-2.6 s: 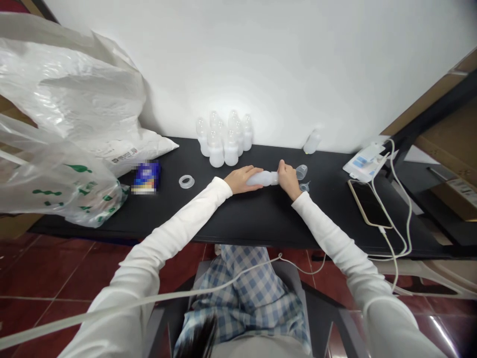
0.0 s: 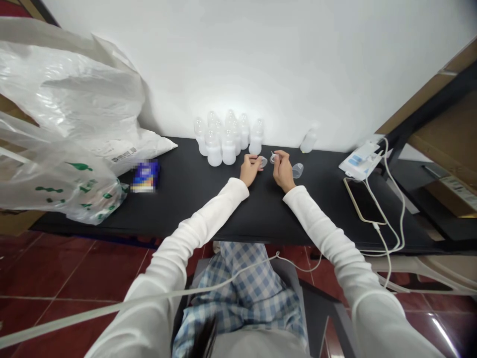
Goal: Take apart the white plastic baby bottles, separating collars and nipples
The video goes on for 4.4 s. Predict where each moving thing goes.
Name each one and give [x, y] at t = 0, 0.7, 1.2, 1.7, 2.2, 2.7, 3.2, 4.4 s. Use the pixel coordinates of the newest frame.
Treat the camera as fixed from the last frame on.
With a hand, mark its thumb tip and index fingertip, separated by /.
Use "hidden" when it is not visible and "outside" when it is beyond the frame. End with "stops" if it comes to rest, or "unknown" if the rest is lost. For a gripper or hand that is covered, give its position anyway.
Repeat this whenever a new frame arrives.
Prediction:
clear silicone nipple: [274, 158] [267, 162] [266, 164] [264, 165] [264, 166] [265, 166] hidden [265, 167]
left hand: [261, 158]/[257, 158] [265, 159]/[259, 162] [264, 166]/[262, 164] [265, 166]/[261, 164] [265, 166]/[259, 165] [266, 168]/[259, 166] [267, 164]/[260, 166] [265, 169]/[260, 165]
right hand: [276, 158]/[272, 152] [266, 162]/[266, 161] [264, 163]/[263, 166] [263, 164]/[263, 166] [264, 163]/[264, 163] [263, 166]/[266, 160] [265, 163]/[265, 165] [264, 162]/[261, 164]

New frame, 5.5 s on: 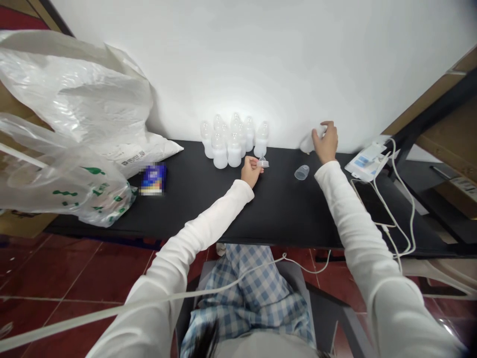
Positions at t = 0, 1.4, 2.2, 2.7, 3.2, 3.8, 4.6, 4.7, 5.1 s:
white plastic baby bottle: [312, 140] [281, 168] [258, 167] [256, 167] [256, 170] [259, 170] [262, 163] [262, 164] [265, 169]
translucent collar ring: [263, 164] [290, 155] [275, 162] [272, 168] [271, 171] [274, 171] [275, 162] [275, 163] [280, 168]
clear silicone nipple: [265, 164] hidden hidden hidden hidden hidden [284, 161] [284, 163] hidden
clear dome bottle cap: [302, 173] [302, 173] [302, 173] [302, 173] [302, 173] [302, 173] [300, 171] [300, 171] [286, 167]
left hand: [261, 165]/[255, 162] [281, 182]/[276, 163] [257, 174]/[254, 160] [251, 160]/[249, 163] [249, 162]/[251, 163] [257, 171]/[256, 162] [259, 169]/[261, 159] [259, 170]/[262, 159] [265, 175]/[264, 162]
right hand: [310, 131]/[317, 125] [296, 152]/[291, 149] [280, 161]/[277, 158] [273, 173]/[276, 167] [276, 164]/[273, 160] [275, 168]/[276, 176] [296, 160]/[301, 165] [299, 158]/[301, 165] [294, 158]/[285, 161]

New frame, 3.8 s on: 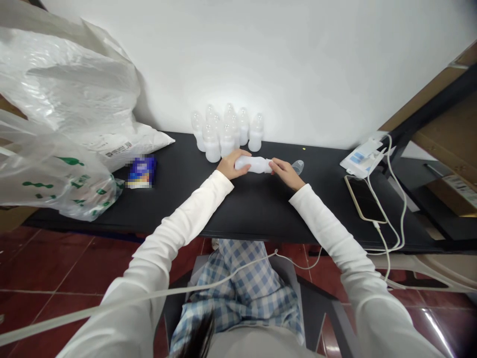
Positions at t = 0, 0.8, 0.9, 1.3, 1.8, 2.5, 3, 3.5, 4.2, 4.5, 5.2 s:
white plastic baby bottle: [253, 164] [256, 157] [256, 158] [259, 163] [260, 170] [262, 156] [252, 145] stops
translucent collar ring: [268, 166] [270, 156] [270, 157] [274, 163] [274, 169] [273, 151] [255, 134] [248, 135] stops
clear dome bottle cap: [297, 167] [296, 167] [295, 167] [280, 162] [279, 156] [278, 149] [257, 124] [248, 127] stops
left hand: [251, 165]/[250, 157] [253, 164]/[256, 153] [253, 164]/[257, 154] [259, 170]/[259, 157] [263, 168]/[259, 168] [261, 166]/[255, 154] [251, 161]/[245, 153] [250, 168]/[251, 167] [252, 168]/[252, 168] [251, 166]/[251, 164] unknown
right hand: [269, 162]/[271, 171] [291, 155]/[296, 160] [294, 153]/[296, 160] [288, 152]/[280, 156] [281, 156]/[278, 164] [290, 150]/[283, 149] [262, 169]/[254, 159] [257, 170]/[250, 161] [265, 164]/[267, 161] [266, 166]/[268, 160] [258, 165]/[255, 148]

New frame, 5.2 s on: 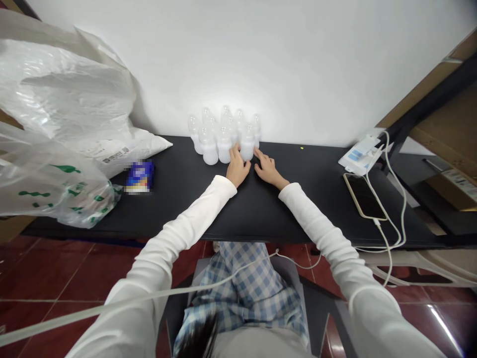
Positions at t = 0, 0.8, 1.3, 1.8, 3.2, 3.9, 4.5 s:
white plastic baby bottle: [247, 145] [265, 164] [257, 165] [256, 162] [257, 155] [296, 144] [294, 141]
translucent collar ring: [247, 137] [261, 153] [270, 164] [272, 160] [282, 161] [282, 161] [270, 160]
clear dome bottle cap: [248, 129] hidden hidden [276, 159] [284, 159] [284, 159] [277, 158]
right hand: [257, 165]/[253, 149] [278, 145]/[273, 161] [272, 153]/[267, 157] [275, 148]/[273, 150] [258, 164]/[259, 152] [292, 148]/[301, 140] [274, 151]/[274, 157]

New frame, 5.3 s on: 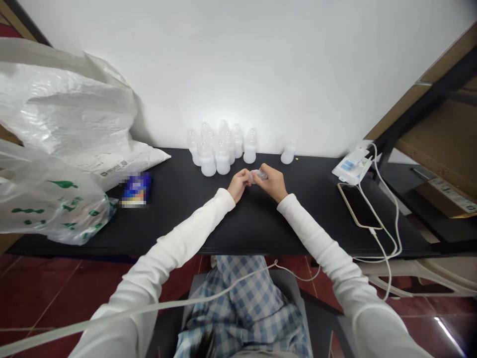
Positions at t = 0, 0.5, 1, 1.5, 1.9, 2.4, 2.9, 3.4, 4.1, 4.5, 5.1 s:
white plastic baby bottle: [250, 148] [250, 148] [250, 148] [250, 148] [250, 148] [250, 148] [250, 148] [250, 148] [260, 175] [258, 176] [249, 165]
translucent collar ring: [254, 177] [248, 179] [248, 175] [253, 171] [251, 175] [247, 174] [255, 177] [266, 174] hidden hidden [267, 177]
clear silicone nipple: hidden hidden [253, 171] [261, 168] [257, 174] [287, 166] [291, 174] stops
clear dome bottle cap: [262, 176] [253, 179] [305, 157] [307, 168] [309, 177] stops
clear dome bottle cap: [252, 134] [252, 134] [252, 134] [252, 134] [252, 134] [252, 134] [252, 134] [252, 134] [277, 177] [279, 180] [299, 163]
collar with clear nipple: [251, 140] [251, 140] [251, 140] [251, 140] [251, 140] [251, 140] [251, 140] [251, 140] [273, 177] [274, 179] [263, 160]
left hand: [252, 173]/[246, 179] [250, 170]/[248, 176] [248, 164]/[244, 174] [255, 171]/[249, 174] [254, 168]/[248, 171] [248, 162]/[250, 172] [258, 179]/[253, 176] [257, 163]/[246, 150] [252, 177]/[258, 168] [259, 179]/[251, 171] [232, 155]/[244, 173]
right hand: [252, 172]/[259, 176] [259, 181]/[250, 184] [300, 153]/[301, 149] [291, 159]/[293, 160] [255, 173]/[258, 174] [285, 166]/[285, 162] [262, 180]/[256, 178] [271, 170]/[267, 169] [278, 162]/[272, 170] [283, 164]/[271, 173] [286, 160]/[292, 156]

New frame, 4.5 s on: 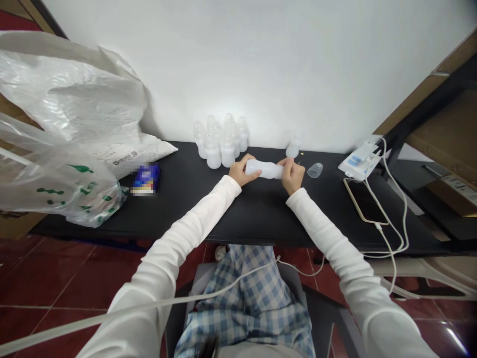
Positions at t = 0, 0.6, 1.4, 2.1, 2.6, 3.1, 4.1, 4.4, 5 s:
white plastic baby bottle: [262, 169] [254, 158] [256, 159] [257, 160] [257, 165] [259, 166] [259, 164] [264, 152] [286, 147]
clear dome bottle cap: [283, 172] [305, 156] [310, 162] [315, 166] [315, 166] [315, 166] [315, 166] hidden hidden
collar with clear nipple: [279, 172] [268, 154] [271, 155] [273, 157] [273, 167] [274, 168] [283, 159] [301, 149] [307, 146]
left hand: [264, 171]/[256, 165] [237, 149]/[248, 167] [240, 149]/[249, 166] [242, 149]/[250, 165] [243, 150]/[247, 163] unknown
right hand: [288, 157]/[276, 166] [292, 153]/[297, 149] [298, 155]/[301, 153] [289, 156]/[284, 155] [267, 168]/[267, 164] [273, 170]/[267, 171] [286, 162]/[278, 158] [293, 153]/[304, 141] [299, 151]/[314, 138]

